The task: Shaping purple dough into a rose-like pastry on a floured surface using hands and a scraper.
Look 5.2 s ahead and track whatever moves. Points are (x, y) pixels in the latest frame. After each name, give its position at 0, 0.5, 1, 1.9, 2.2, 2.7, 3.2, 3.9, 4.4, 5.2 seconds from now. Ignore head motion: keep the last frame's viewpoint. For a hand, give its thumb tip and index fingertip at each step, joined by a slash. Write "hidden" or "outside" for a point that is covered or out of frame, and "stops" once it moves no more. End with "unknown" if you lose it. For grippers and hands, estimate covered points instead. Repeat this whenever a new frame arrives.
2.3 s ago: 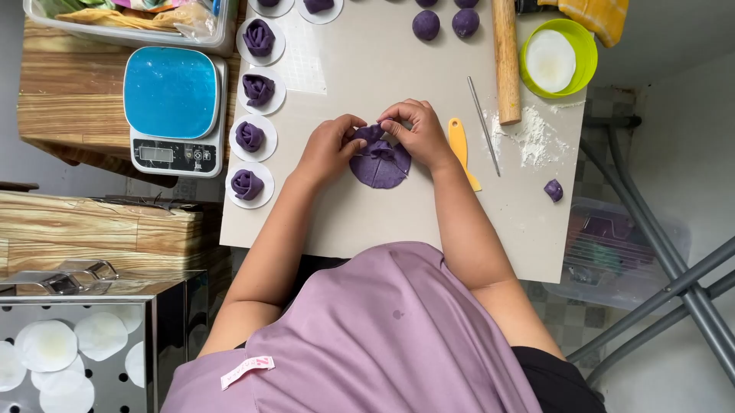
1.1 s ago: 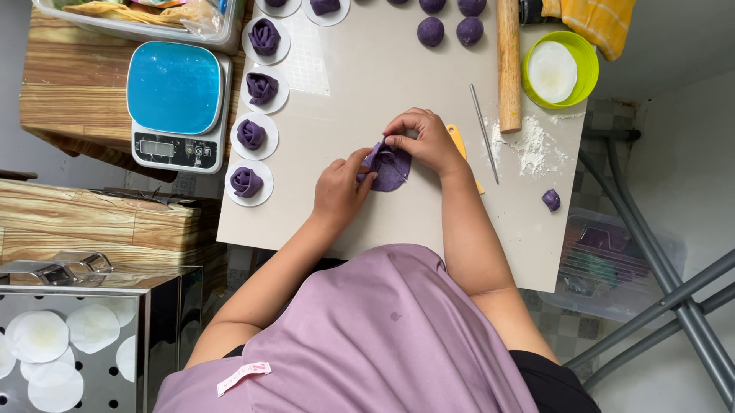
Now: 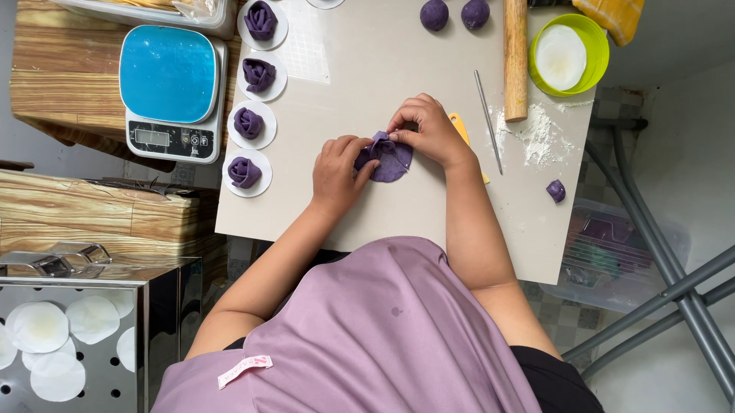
left hand: (374, 161)/(369, 143) (373, 160)/(370, 136) (371, 164)/(367, 133) (369, 161)/(362, 131) (370, 161)/(363, 132) (367, 158)/(362, 134) (369, 167)/(371, 148) (374, 167)/(375, 169) stops
right hand: (385, 138)/(390, 133) (386, 136)/(391, 131) (387, 119)/(392, 117) (380, 186)/(391, 179) (378, 181)/(386, 181) (376, 180)/(383, 176) (374, 179)/(382, 175) (376, 180)/(388, 167) (387, 167)/(391, 170) (385, 173)/(389, 167)

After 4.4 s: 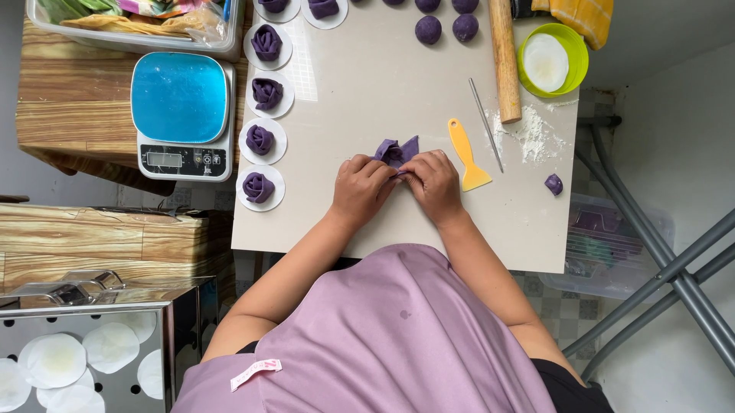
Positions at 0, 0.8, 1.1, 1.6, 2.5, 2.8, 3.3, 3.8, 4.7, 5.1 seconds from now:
left hand: (392, 177)/(392, 173) (391, 172)/(392, 173) (397, 182)/(394, 171) (392, 176)/(391, 168) (388, 168)/(389, 167) (391, 170)/(390, 167) (383, 171)/(382, 169) (377, 166)/(376, 164) (381, 165)/(381, 156) (380, 165)/(380, 154)
right hand: (399, 170)/(403, 172) (398, 176)/(401, 169) (400, 172)/(402, 171) (405, 169)/(409, 168) (391, 178)/(397, 157) (402, 166)/(403, 164) (403, 165)/(405, 163) (403, 162)/(403, 162) (403, 156)/(408, 154) (402, 156)/(411, 157)

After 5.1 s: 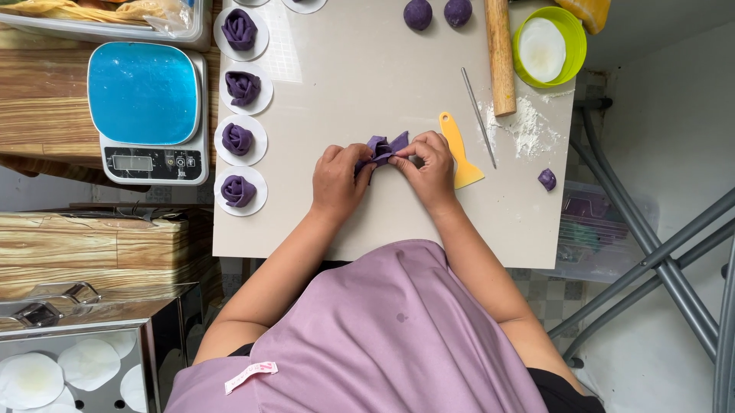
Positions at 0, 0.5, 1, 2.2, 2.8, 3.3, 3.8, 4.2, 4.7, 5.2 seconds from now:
left hand: (367, 166)/(367, 156) (368, 168)/(364, 162) (364, 166)/(365, 164) (370, 181)/(362, 156) (370, 180)/(361, 156) (370, 176)/(363, 152) (368, 174)/(362, 152) (368, 173)/(362, 150) (371, 171)/(359, 141) (367, 167)/(357, 141)
right hand: (391, 157)/(401, 158) (394, 152)/(396, 150) (398, 153)/(398, 151) (399, 170)/(394, 146) (396, 167)/(392, 141) (397, 162)/(397, 137) (393, 163)/(399, 134) (393, 163)/(403, 133) (395, 159)/(408, 128) (405, 146)/(410, 119)

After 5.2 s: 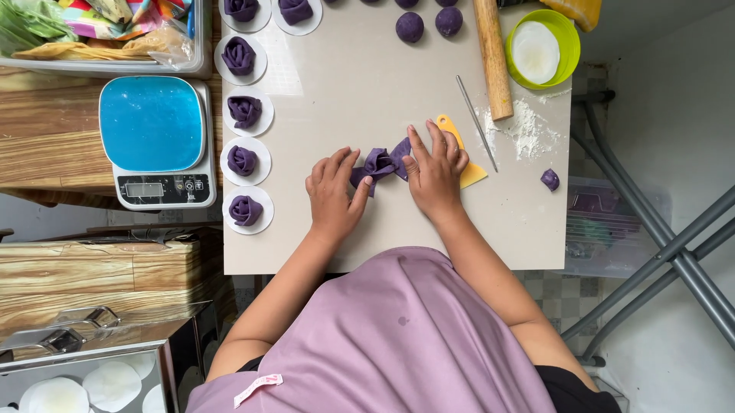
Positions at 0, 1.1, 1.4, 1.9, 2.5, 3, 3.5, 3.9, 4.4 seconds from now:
left hand: (369, 179)/(357, 154) (389, 133)/(392, 117) (395, 149)/(403, 137) (397, 148)/(397, 147) (396, 144)/(395, 145) (398, 144)/(394, 146) (394, 140)/(393, 141) stops
right hand: (405, 156)/(408, 129) (397, 141)/(403, 142) (400, 139)/(411, 141) (395, 145)/(407, 152) (390, 155)/(403, 154) (390, 154)/(405, 157) (391, 160)/(405, 158) (392, 157)/(401, 157) (388, 156)/(397, 147)

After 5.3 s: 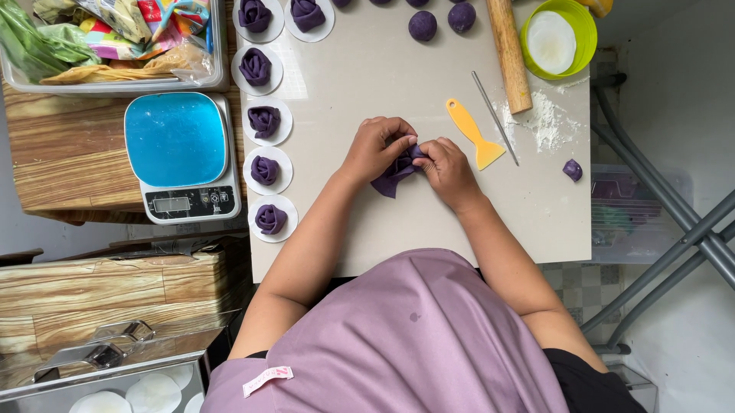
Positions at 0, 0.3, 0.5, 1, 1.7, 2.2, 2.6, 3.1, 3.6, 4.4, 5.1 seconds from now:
left hand: (416, 137)/(415, 138) (412, 134)/(410, 135) (411, 134)/(410, 136) (407, 135)/(407, 136) (398, 137)/(396, 138) (395, 145)/(390, 145) (398, 143)/(394, 145) (399, 147)/(394, 144) (394, 149)/(390, 147) (403, 146)/(389, 155) (399, 150)/(389, 137)
right hand: (414, 157)/(422, 160) (411, 158)/(418, 150) (412, 157)/(422, 157) (418, 158)/(415, 145) (420, 164)/(421, 153) (416, 175)/(418, 160) (414, 171)/(418, 157) (410, 173)/(416, 152) (409, 173)/(417, 151) (409, 170)/(417, 152) (397, 212)/(400, 182)

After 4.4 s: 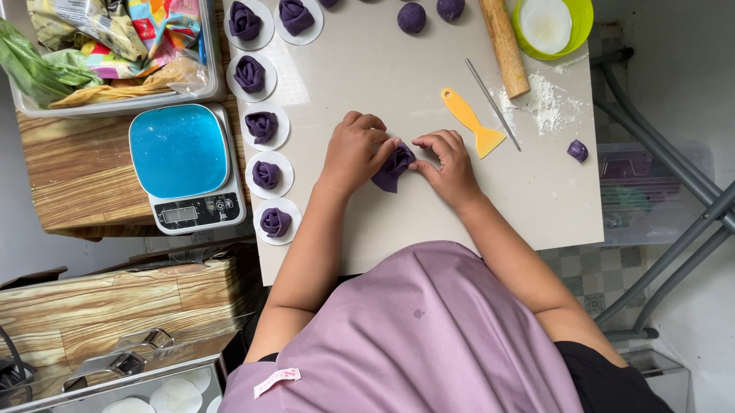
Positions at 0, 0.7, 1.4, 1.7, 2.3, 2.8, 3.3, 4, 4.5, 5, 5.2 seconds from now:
left hand: (399, 139)/(386, 148) (395, 143)/(385, 130) (377, 176)/(378, 156) (375, 175)/(382, 168) (376, 178)/(383, 175) (385, 193)/(389, 175) (385, 180)/(383, 178) (389, 184)/(385, 174) (387, 178)/(382, 172) (382, 173)/(379, 169) (379, 177)/(373, 164)
right hand: (407, 163)/(414, 144) (398, 205)/(399, 175) (393, 194)/(398, 186) (390, 198)/(398, 190) (387, 201)/(390, 180) (389, 181)/(398, 175) (392, 178)/(399, 171) (392, 176)/(398, 170) (396, 172)/(403, 168) (398, 168)/(406, 164) (399, 168)/(407, 164)

